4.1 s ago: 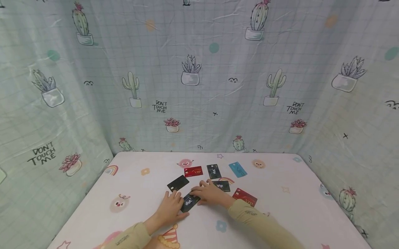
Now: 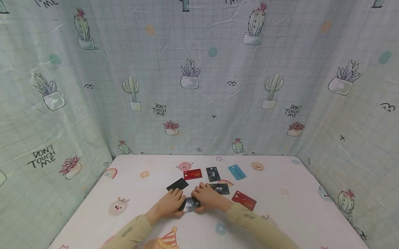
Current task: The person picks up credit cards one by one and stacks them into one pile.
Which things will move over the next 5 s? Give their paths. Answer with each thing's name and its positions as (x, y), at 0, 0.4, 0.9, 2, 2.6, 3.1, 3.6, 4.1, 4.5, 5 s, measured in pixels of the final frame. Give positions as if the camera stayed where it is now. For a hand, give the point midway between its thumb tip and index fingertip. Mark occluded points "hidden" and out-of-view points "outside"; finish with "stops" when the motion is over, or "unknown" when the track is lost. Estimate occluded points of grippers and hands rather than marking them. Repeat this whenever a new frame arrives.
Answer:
dark gray VIP card: (190, 204) (189, 204) (189, 205) (194, 204) (199, 203) (205, 198) (209, 195) (213, 192) (216, 191) (218, 188)
left hand: (183, 206) (183, 206) (183, 208) (187, 205) (192, 204) (197, 199) (201, 196) (206, 194) (209, 193) (211, 189)
right hand: (192, 205) (192, 205) (191, 205) (197, 205) (202, 203) (207, 198) (211, 196) (216, 194) (219, 192) (221, 189)

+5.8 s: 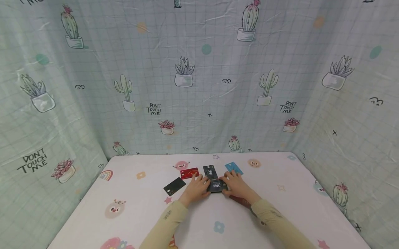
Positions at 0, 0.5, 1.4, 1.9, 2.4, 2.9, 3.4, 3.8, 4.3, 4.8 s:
left hand: (209, 188) (209, 188) (209, 189) (209, 189) (209, 189) (209, 189) (210, 189) (209, 190) (215, 194) (221, 199)
right hand: (220, 186) (219, 187) (219, 187) (219, 188) (219, 187) (219, 188) (220, 187) (224, 187) (227, 191) (236, 197)

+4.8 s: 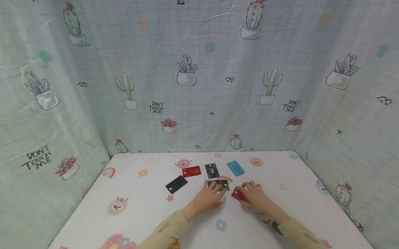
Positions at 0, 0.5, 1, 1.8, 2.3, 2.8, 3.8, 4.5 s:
left hand: (224, 198) (233, 199) (235, 195) (241, 196) stops
right hand: (238, 196) (245, 200) stops

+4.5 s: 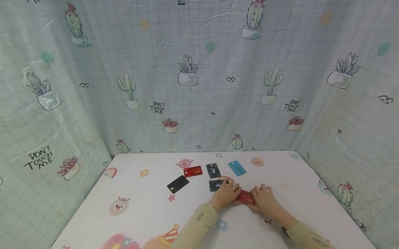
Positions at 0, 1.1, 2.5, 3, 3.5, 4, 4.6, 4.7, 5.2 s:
red VIP card: (245, 197) (241, 198) (233, 195) (229, 194) (226, 190) (224, 187) stops
left hand: (241, 197) (237, 199) (226, 197) (221, 196) (218, 193) (217, 189) stops
right hand: (249, 201) (246, 201) (238, 197) (233, 195) (230, 191) (229, 187) stops

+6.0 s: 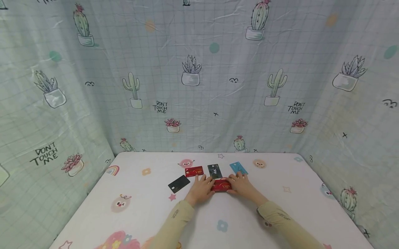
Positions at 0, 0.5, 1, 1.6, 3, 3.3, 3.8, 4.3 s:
left hand: (214, 186) (214, 187) (214, 187) (214, 188) (212, 185) (210, 185) (202, 185) (192, 186)
right hand: (226, 186) (225, 186) (225, 187) (225, 187) (226, 186) (223, 186) (216, 187) (211, 188)

